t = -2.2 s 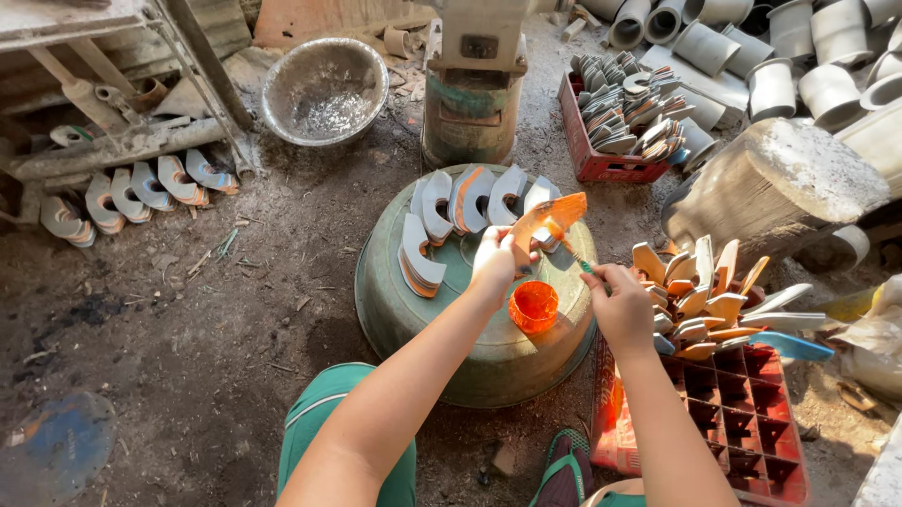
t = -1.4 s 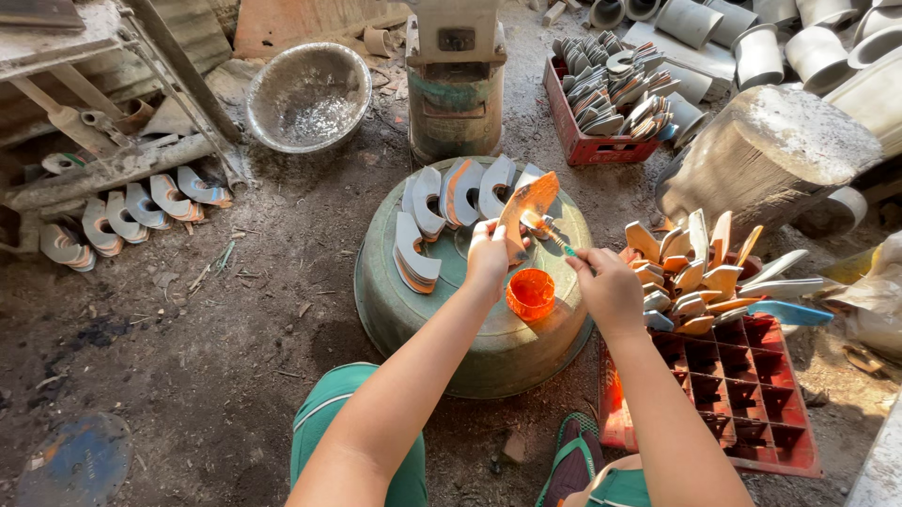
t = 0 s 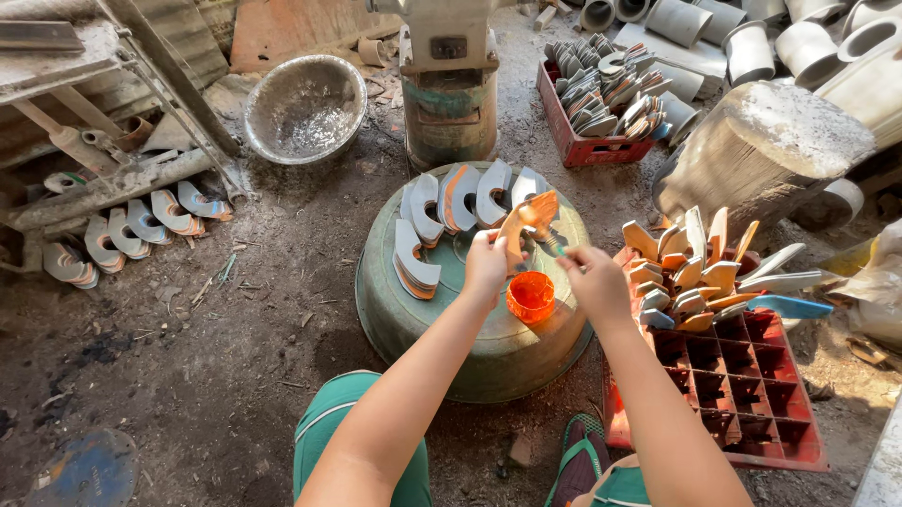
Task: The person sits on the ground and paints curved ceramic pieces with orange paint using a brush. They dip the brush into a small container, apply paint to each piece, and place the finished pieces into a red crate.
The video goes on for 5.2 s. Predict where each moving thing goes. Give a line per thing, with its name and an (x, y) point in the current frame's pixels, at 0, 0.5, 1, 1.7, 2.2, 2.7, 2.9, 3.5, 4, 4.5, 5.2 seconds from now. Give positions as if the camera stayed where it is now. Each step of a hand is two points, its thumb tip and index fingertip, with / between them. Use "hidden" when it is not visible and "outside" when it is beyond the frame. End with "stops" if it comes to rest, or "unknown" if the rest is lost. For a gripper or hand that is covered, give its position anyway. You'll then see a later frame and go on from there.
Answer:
curved flat piece with orange paint: (524, 220) (520, 216) (512, 216) (536, 221) (535, 215) (523, 219) (525, 223) (542, 234) (542, 237) (547, 236) (549, 230)
green-handled brush: (552, 246) (563, 237) (548, 247) (544, 294) (590, 266) (585, 283) (588, 278) (589, 255) (571, 267) (578, 253) (589, 250)
left hand: (504, 234)/(509, 229) (496, 231)/(504, 226) (491, 222)/(501, 222) (537, 266)/(524, 239) (518, 271)/(513, 236) (493, 252)/(499, 240) (494, 256)/(498, 246) (502, 266)/(520, 252) (503, 263)/(520, 250) stops
right hand: (564, 257)/(574, 255) (558, 255)/(563, 251) (562, 254)/(567, 249) (558, 296)/(563, 292) (615, 277)/(615, 288) (605, 301)/(615, 297) (606, 294)/(617, 288) (595, 281)/(603, 274) (591, 279)/(598, 278) (587, 273)/(596, 268) (600, 268)/(604, 261)

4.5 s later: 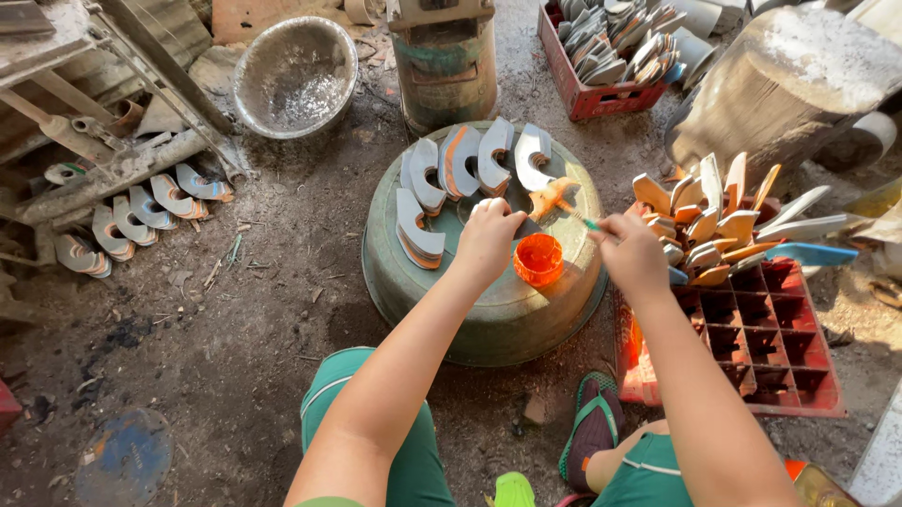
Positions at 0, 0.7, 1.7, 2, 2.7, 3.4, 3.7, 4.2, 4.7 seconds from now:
curved flat piece with orange paint: (545, 200) (548, 193) (534, 187) (548, 193) (547, 194) (531, 190) (518, 181) (530, 182) (537, 184)
green-handled brush: (579, 215) (590, 212) (565, 228) (612, 196) (600, 200) (594, 200) (576, 215) (581, 218) (587, 210)
left hand: (503, 234)/(522, 218) (506, 231)/(523, 211) (496, 234)/(514, 212) (505, 234)/(523, 215) (504, 236)/(521, 214) (493, 236)/(504, 216) (508, 240)/(501, 209) (506, 239)/(508, 217) (505, 228)/(512, 217)
right hand: (589, 237)/(598, 231) (602, 231)/(606, 222) (592, 240)/(593, 232) (621, 216)/(631, 211) (612, 221)/(620, 215) (601, 227)/(604, 221) (595, 235)/(596, 225) (602, 228)/(593, 243) (592, 230)/(605, 232)

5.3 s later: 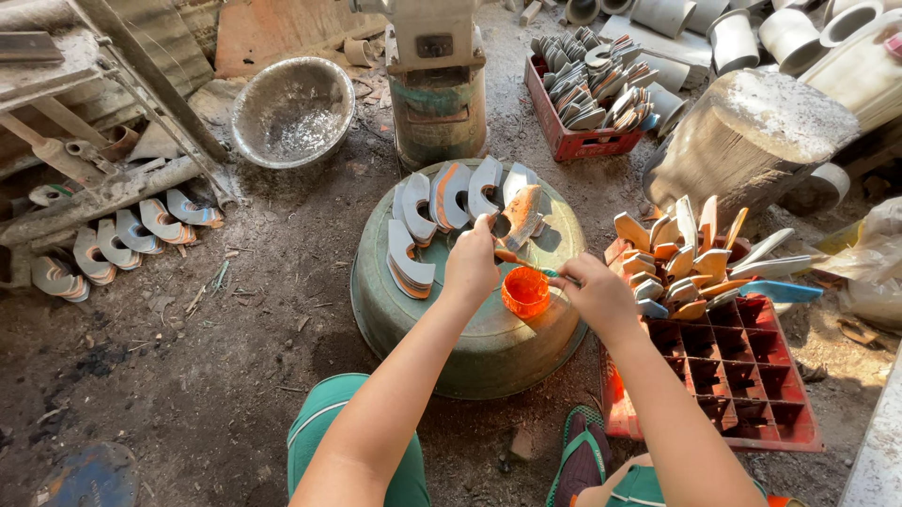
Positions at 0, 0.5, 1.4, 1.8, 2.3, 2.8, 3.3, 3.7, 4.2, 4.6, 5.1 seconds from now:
curved flat piece with orange paint: (521, 217) (543, 230) (524, 218) (518, 206) (591, 185) (575, 258) (511, 232) (507, 228) (511, 225) (513, 224) (501, 226)
green-handled brush: (534, 268) (572, 246) (546, 253) (574, 225) (629, 192) (602, 221) (550, 273) (536, 284) (542, 273) (565, 272) (560, 281)
left hand: (493, 264)/(489, 218) (500, 260)/(511, 226) (495, 267)/(487, 224) (526, 266)/(481, 198) (555, 258)/(499, 201) (525, 266)/(549, 230) (482, 266)/(477, 241) (494, 274)/(473, 246) (501, 275)/(478, 249) (502, 272)/(476, 245) (492, 271)/(463, 245)
right hand: (555, 275)/(566, 273) (587, 259)/(599, 256) (555, 270)/(566, 270) (550, 252)/(567, 256) (593, 225)/(597, 226) (594, 258)/(595, 251) (567, 281)/(572, 282) (552, 285)/(557, 290) (571, 295)/(571, 296) (586, 295)/(592, 295) (587, 297)/(582, 292)

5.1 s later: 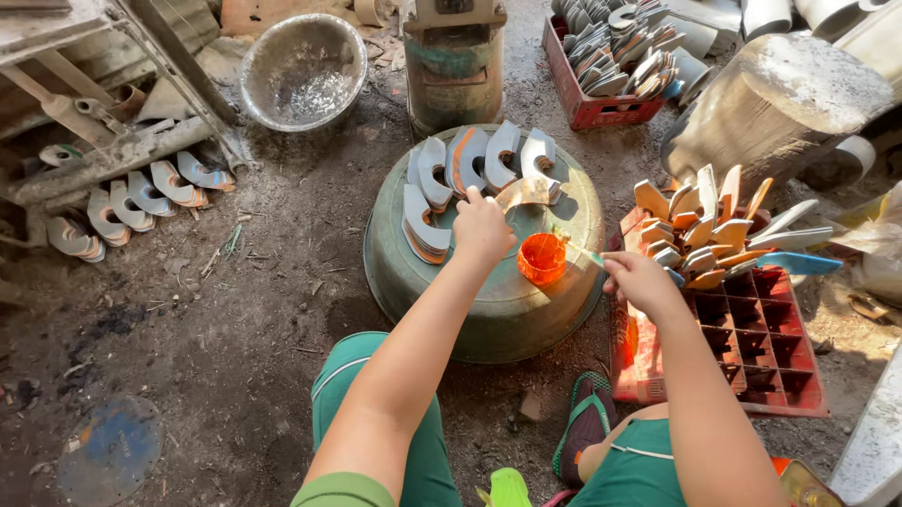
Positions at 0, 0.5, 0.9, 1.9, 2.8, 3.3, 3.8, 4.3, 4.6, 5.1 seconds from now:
curved flat piece with orange paint: (524, 192) (523, 190) (521, 189) (552, 193) (552, 194) (537, 188) (534, 185) (532, 184) (552, 192) (546, 190)
green-handled brush: (582, 249) (606, 222) (597, 239) (591, 224) (550, 225) (581, 214) (571, 222) (587, 227) (614, 213) (603, 222)
left hand: (514, 237)/(486, 211) (514, 236)/(485, 215) (511, 239)/(481, 215) (533, 237)/(520, 223) (519, 233)/(517, 220) (524, 232)/(507, 222) (523, 231)/(501, 211) (516, 233)/(497, 209) (524, 235)/(517, 206) (524, 234)/(514, 205)
right hand: (610, 265)/(604, 260) (621, 254)/(623, 249) (618, 256)/(629, 246) (594, 248)/(600, 237) (575, 247)/(573, 236) (590, 248)/(594, 235) (587, 246)/(588, 232) (611, 249)/(604, 243) (624, 234)/(629, 220) (620, 245)/(620, 233)

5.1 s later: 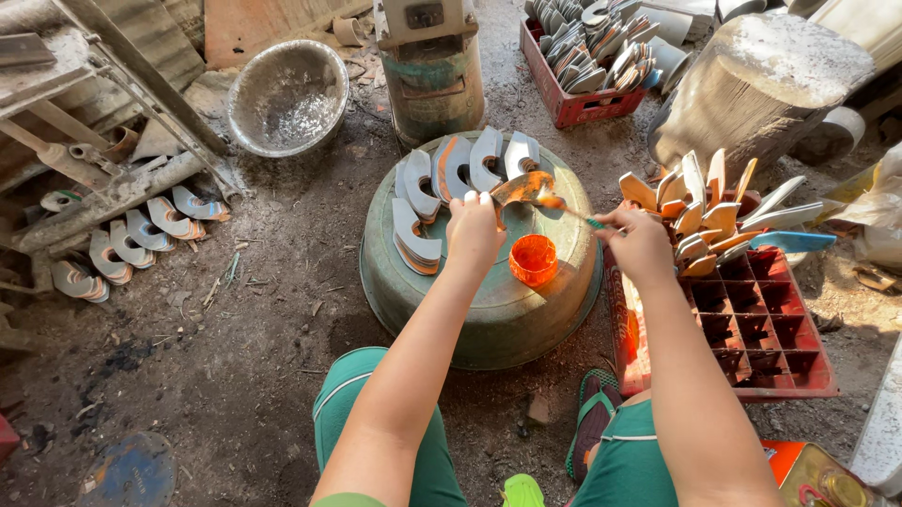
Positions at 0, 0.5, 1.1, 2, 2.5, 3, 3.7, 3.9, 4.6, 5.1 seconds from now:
curved flat piece with orange paint: (519, 187) (518, 188) (518, 192) (492, 250) (510, 254) (507, 260) (529, 270) stops
green-handled brush: (578, 214) (539, 217) (585, 205) (570, 228) (569, 238) (577, 243) (584, 233) (577, 254) (583, 228) (594, 224)
left hand: (501, 233)/(488, 205) (505, 238)/(487, 214) (509, 243)/(484, 216) (478, 253)/(508, 247) (490, 261)/(516, 255) (483, 259)/(520, 259) (504, 265)/(536, 270) stops
right hand: (596, 235)/(596, 223) (558, 236)/(559, 227) (598, 221)/(601, 215) (592, 229)/(592, 224) (593, 244)/(589, 246) (596, 253)/(594, 243) (601, 245)/(599, 235) (596, 254)/(594, 245) (599, 237)/(599, 224) (611, 233)/(610, 221)

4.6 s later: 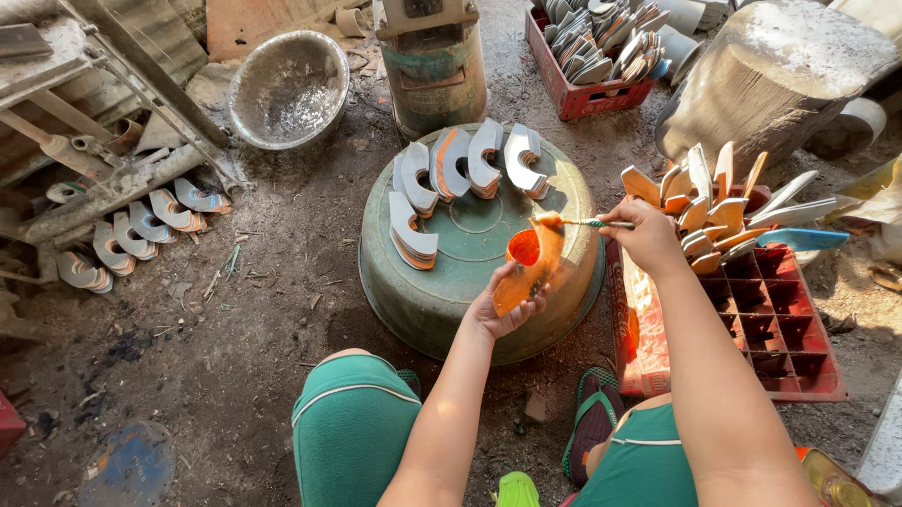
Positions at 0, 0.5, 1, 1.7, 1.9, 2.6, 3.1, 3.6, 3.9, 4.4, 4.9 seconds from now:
curved flat piece with orange paint: (536, 268) (532, 262) (534, 262) (530, 259) (518, 252) (503, 174) (541, 184) (751, 255) (799, 236) (802, 228) (812, 233)
green-handled brush: (584, 223) (596, 219) (595, 215) (578, 249) (587, 211) (536, 256) (558, 259) stops
left hand: (508, 259)/(541, 269) (505, 257)/(540, 265) (507, 259)/(541, 270) (498, 255)/(534, 264) (491, 251)/(527, 261) (489, 234)/(471, 187) (509, 230)/(505, 147) (708, 251)/(783, 221) (769, 259)/(835, 232) (782, 260)/(859, 255) (777, 251)/(818, 240)
right hand: (601, 232)/(602, 219) (614, 229)/(614, 216) (611, 224)/(611, 210) (597, 247)/(593, 239) (604, 230)/(603, 217) (552, 250)/(548, 250) (608, 233)/(598, 221) (816, 264)/(832, 251) (777, 270)/(807, 248) (792, 252)/(798, 245) (775, 261)/(794, 246)

